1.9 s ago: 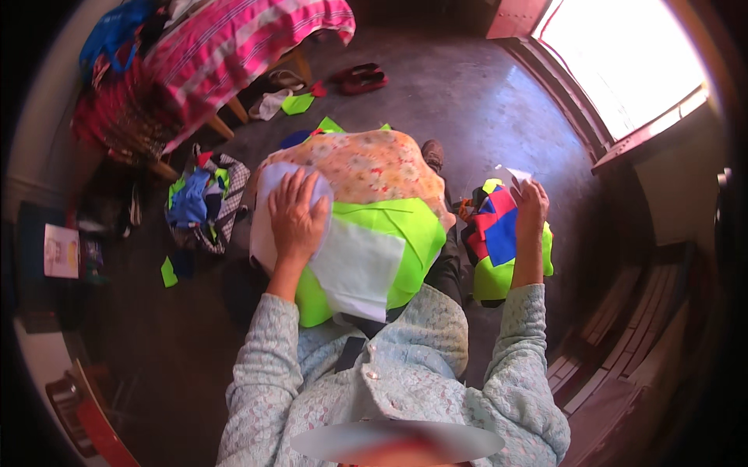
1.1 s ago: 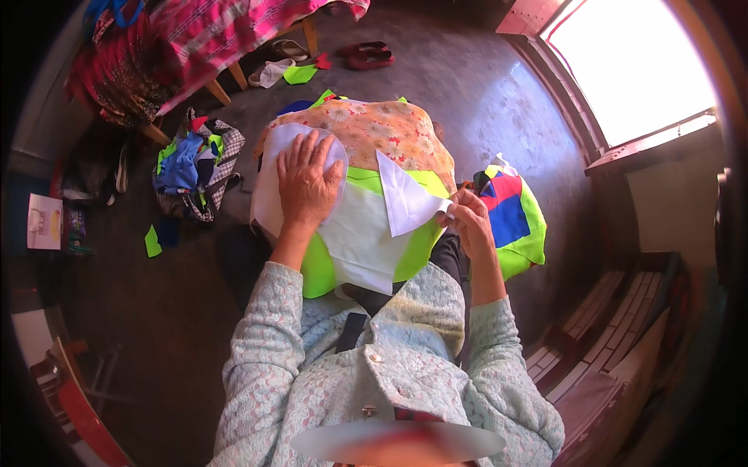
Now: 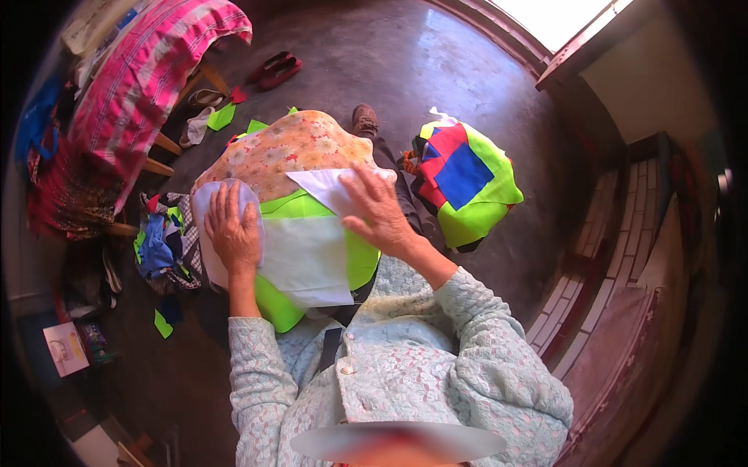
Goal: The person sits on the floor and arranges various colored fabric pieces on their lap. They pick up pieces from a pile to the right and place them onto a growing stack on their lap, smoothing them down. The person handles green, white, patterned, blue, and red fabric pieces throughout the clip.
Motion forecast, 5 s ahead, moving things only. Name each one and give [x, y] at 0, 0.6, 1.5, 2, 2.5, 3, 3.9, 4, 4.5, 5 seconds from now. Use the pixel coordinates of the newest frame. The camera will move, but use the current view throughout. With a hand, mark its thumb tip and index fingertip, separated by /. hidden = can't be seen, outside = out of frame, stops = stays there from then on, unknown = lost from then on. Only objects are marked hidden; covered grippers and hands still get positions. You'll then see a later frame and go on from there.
white triangular fabric piece: [332, 188] [351, 185] stops
blue square fabric piece: [463, 176] [463, 176] [384, 151] [295, 206] [285, 186] stops
neon green triangular fabric piece: [496, 167] [496, 167] [496, 167] [496, 167] [496, 167] [496, 167] [496, 167] [496, 167] [491, 161] [458, 190]
left hand: [251, 205]/[236, 184] [247, 206]/[232, 185] [258, 198]/[243, 181] [231, 206]/[238, 185] [262, 203]/[241, 188] [255, 209]/[238, 192] [279, 208]/[268, 182] [278, 209]/[267, 183] [277, 210]/[266, 186] [284, 204]/[273, 179]
right hand: [348, 216]/[351, 175] [480, 174]/[490, 165] [404, 135]/[408, 126] [315, 187]/[311, 161] [316, 209]/[306, 172] [295, 247]/[289, 199] [463, 170]/[468, 157] [474, 171]/[482, 159] [479, 170]/[483, 169] [485, 166]/[475, 165]

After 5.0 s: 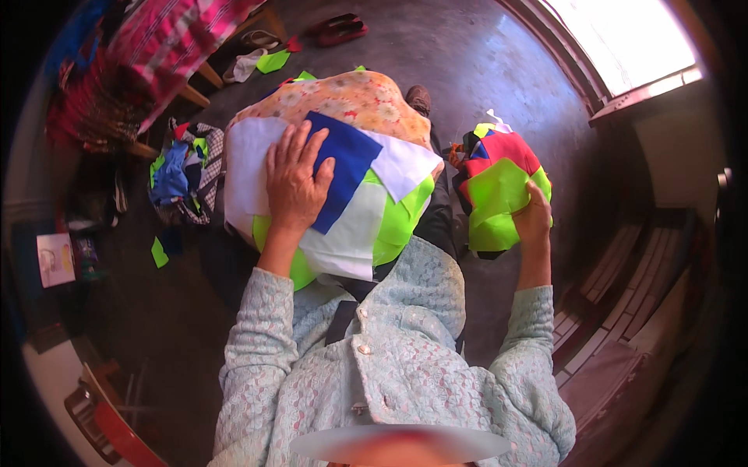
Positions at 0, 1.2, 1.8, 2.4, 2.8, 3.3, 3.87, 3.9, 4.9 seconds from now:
neon green triangular fabric piece: [499, 196] [362, 208] [377, 205] stops
neon green tapered fabric piece: hidden [536, 198] [536, 198] [536, 198] [536, 198] [536, 198] [548, 194] [548, 194] [338, 251]
left hand: [329, 159]/[323, 131] [333, 153]/[328, 129] [345, 161]/[326, 130] [338, 163]/[321, 129] [335, 163]/[319, 129] [330, 166]/[315, 131] [336, 165]/[321, 130] [335, 165]/[320, 130] [316, 262]/[316, 242]
right hand: [531, 182]/[522, 177] [398, 184]/[408, 172] [421, 180]/[433, 160] [360, 215]/[369, 168] [474, 195]/[496, 174] [508, 220]/[519, 207] [560, 203]/[559, 201] [564, 202]/[561, 198] [400, 241]/[385, 222]

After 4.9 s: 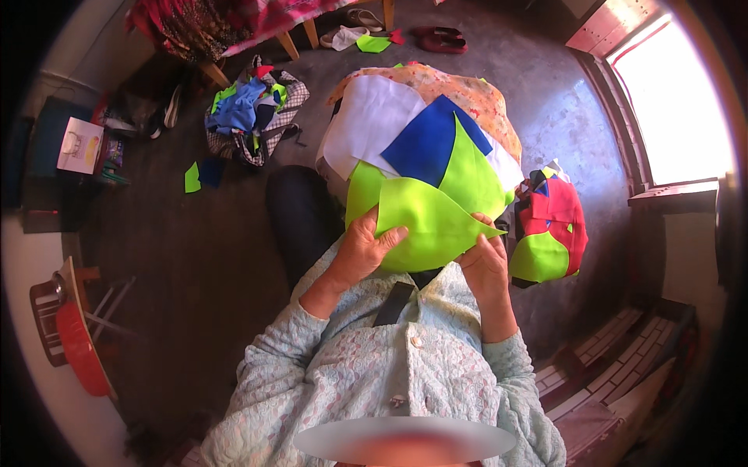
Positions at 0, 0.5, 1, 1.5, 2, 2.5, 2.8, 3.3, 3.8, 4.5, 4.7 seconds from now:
neon green tapered fabric piece: [425, 224] [395, 197] [408, 194] [375, 185] stops
neon green rounded fabric piece: [540, 257] [540, 257] [540, 257] [540, 257] [540, 257] [540, 257] [540, 257] [546, 262] [550, 263] [569, 110] [469, 109]
left hand: [407, 225]/[410, 208] [369, 201]/[347, 160] [402, 185]/[401, 153] [444, 179]/[448, 140] [442, 180]/[441, 140] [443, 179]/[444, 140] [443, 179]/[445, 140] [443, 178]/[445, 140] [446, 182]/[445, 141] [457, 186]/[454, 146] [459, 187]/[454, 147]
right hand: [484, 232]/[473, 213] [502, 205]/[508, 186] [525, 236]/[527, 228] [526, 270]/[532, 266] [543, 264]/[561, 262] [528, 266]/[548, 270] [526, 278]/[524, 281] [535, 281]/[536, 284] [556, 282]/[555, 282] [533, 126]/[539, 116] [453, 131]/[464, 110]

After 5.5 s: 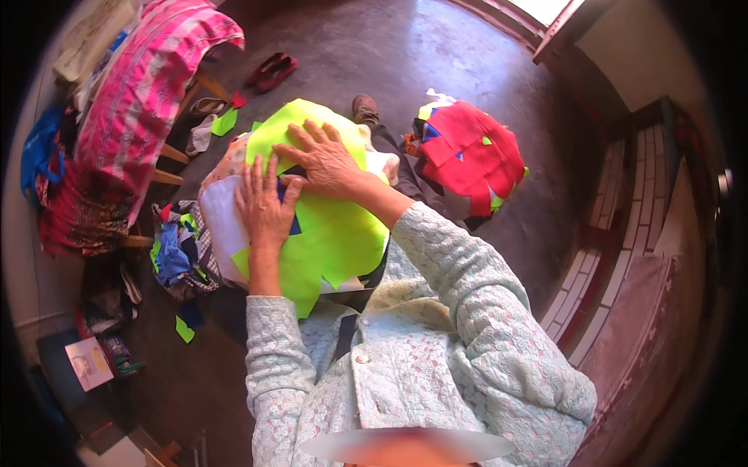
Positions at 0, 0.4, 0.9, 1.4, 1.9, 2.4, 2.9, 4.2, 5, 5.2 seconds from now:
short red fabric piece: [457, 124] [457, 124] [457, 124] [472, 120] [445, 134] [350, 188] [335, 202] [245, 155] [242, 142] [243, 147]
left hand: [301, 184]/[272, 157] [299, 187]/[271, 157] [296, 192]/[269, 162] [297, 189]/[271, 161] [298, 187]/[268, 164] [359, 217]/[365, 218] [336, 207]/[333, 205] [220, 156]/[225, 130] [235, 157]/[232, 153] [238, 168]/[235, 163]
right hand: [288, 181]/[280, 147] [397, 153]/[396, 139] [444, 148]/[451, 136] [471, 134]/[469, 132] [477, 125]/[472, 122] [373, 210]/[376, 204] [386, 221]/[387, 211] [418, 219]/[423, 212] stops

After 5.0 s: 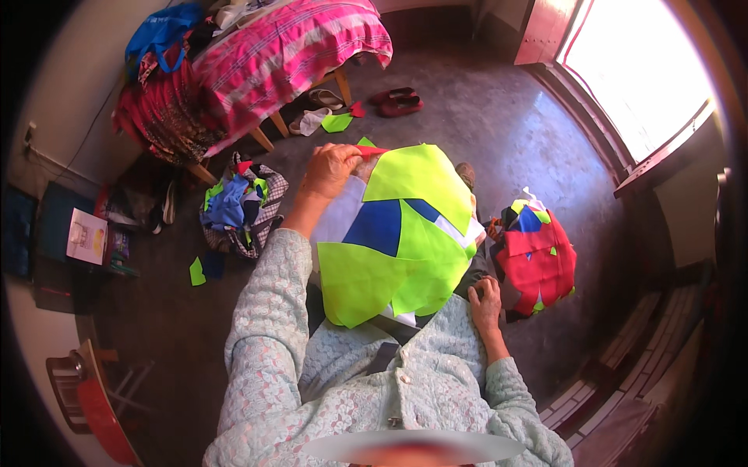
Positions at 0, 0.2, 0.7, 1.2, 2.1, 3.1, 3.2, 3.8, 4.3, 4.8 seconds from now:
long red fabric strips: [562, 244] [562, 244] [562, 244] [562, 244] [562, 244] [562, 239] [562, 235] [560, 217] [436, 261] [366, 226]
left hand: [360, 161]/[358, 156] [361, 172]/[360, 166] [379, 186]/[373, 174] [388, 204]/[379, 172] [360, 202]/[360, 199] [363, 200]/[361, 197] [362, 200]/[360, 198] [375, 199]/[370, 194] [436, 300]/[453, 248] [345, 250]/[358, 248]
right hand: [471, 290]/[478, 287] [471, 291]/[478, 288] [469, 291]/[475, 289] [484, 283]/[488, 282] [552, 271]/[562, 266] [558, 268]/[563, 268] [566, 263]/[570, 265] [592, 217]/[579, 223] [463, 252]/[444, 243] [430, 217]/[424, 212]

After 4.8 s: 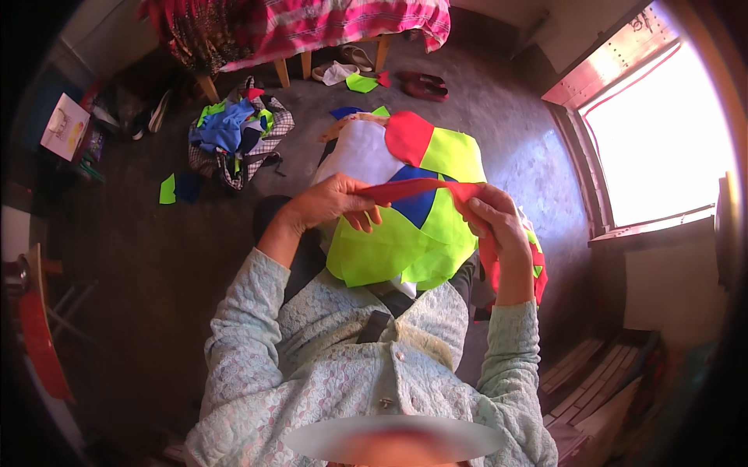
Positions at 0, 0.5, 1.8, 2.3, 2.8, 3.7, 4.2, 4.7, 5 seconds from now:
long red fabric strips: [415, 187] [408, 139] [396, 147] stops
long red fabric strip: [528, 252] [528, 252] [528, 252] [528, 252] [527, 253] [573, 269] [518, 238] [411, 175] [401, 173]
left hand: [377, 204]/[386, 206] [341, 118]/[357, 109] [410, 159]/[412, 136] [408, 168]/[414, 142] [408, 167]/[414, 142] [431, 174]/[433, 141] [448, 257]/[468, 247] [365, 163]/[364, 155] [350, 167]/[353, 152]
right hand: [471, 199]/[464, 192] [460, 145]/[455, 143] [479, 271]/[480, 267] [483, 266]/[494, 264] [498, 252]/[505, 249] [581, 285]/[580, 269] [540, 222]/[525, 203] [479, 190]/[480, 180] [434, 192]/[450, 176]

